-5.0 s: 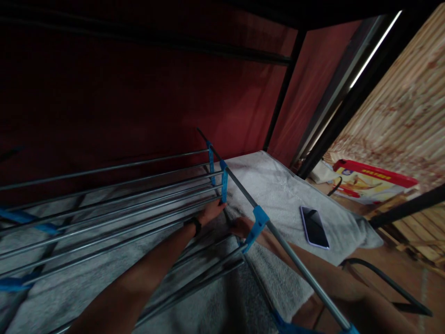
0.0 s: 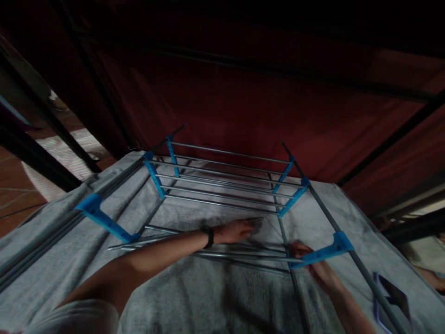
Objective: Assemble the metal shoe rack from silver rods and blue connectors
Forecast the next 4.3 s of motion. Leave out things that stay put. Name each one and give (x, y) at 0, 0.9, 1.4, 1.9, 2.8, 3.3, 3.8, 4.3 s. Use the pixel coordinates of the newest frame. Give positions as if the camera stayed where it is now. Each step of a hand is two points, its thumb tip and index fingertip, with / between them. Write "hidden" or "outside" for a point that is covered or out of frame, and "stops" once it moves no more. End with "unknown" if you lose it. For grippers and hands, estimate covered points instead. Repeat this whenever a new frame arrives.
silver metal rod: (198, 235) (198, 235) (198, 235) (198, 235) (198, 235) (185, 236) (196, 227) (230, 222)
left hand: (250, 235)/(255, 234) (236, 248)/(242, 249) (240, 243)/(242, 244) (247, 260)/(259, 253) (249, 267)/(254, 248) (227, 238)/(232, 227) (226, 220)/(237, 213) (260, 214)/(260, 209)
right hand: (299, 252)/(296, 246) (302, 288)/(301, 286) unknown

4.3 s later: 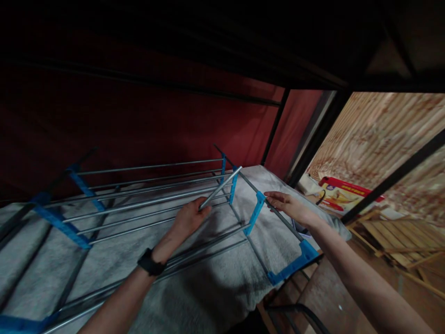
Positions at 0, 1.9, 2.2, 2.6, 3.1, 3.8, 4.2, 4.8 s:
metal shoe rack with blue connectors: (167, 221) (178, 214) (178, 214) (176, 215) (176, 217) (175, 218) (164, 226) (157, 234)
silver metal rod: (182, 224) (198, 191) (187, 220) (184, 222) (182, 227) (182, 230) (163, 238) (163, 240)
left hand: (209, 207)/(208, 204) (227, 185)/(236, 174) (224, 215)/(223, 200) (224, 214)/(220, 202) (224, 216)/(221, 205) (227, 218)/(223, 212) (232, 218)/(226, 216) (209, 228)/(214, 212)
right hand: (265, 201)/(262, 197) (264, 194)/(259, 198) (279, 206)/(271, 205) (269, 210)/(263, 198) (266, 216)/(261, 198) (267, 217)/(261, 198) (270, 219)/(262, 200) (224, 262)/(216, 248)

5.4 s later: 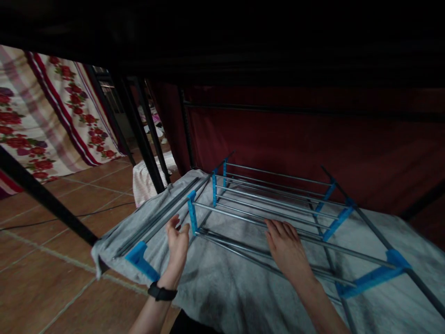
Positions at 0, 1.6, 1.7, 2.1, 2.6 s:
left hand: (187, 222)/(180, 217) (193, 199)/(193, 199) (193, 199)/(193, 198) unknown
right hand: (271, 232)/(264, 223) (272, 231)/(268, 218) (276, 232)/(271, 219) (371, 282)/(386, 276) (374, 264)/(382, 264)

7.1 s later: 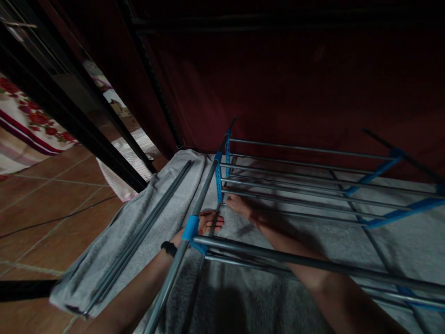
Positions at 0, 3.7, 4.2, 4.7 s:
left hand: (218, 215)/(219, 214) (210, 270)/(206, 266) (210, 219)/(209, 211) (221, 209)/(224, 201)

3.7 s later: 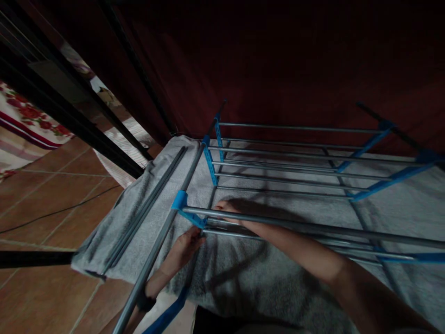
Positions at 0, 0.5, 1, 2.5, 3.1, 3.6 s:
metal shoe rack with blue connectors: (278, 204) (278, 200) (280, 201) (268, 201) (269, 200) (275, 200)
left hand: (204, 241)/(201, 237) (203, 199)/(202, 192) (215, 191)/(217, 184) (216, 188)/(213, 185) (217, 188)/(212, 188) (218, 186)/(215, 187)
right hand: (217, 211)/(219, 216) (245, 191)/(241, 192) stops

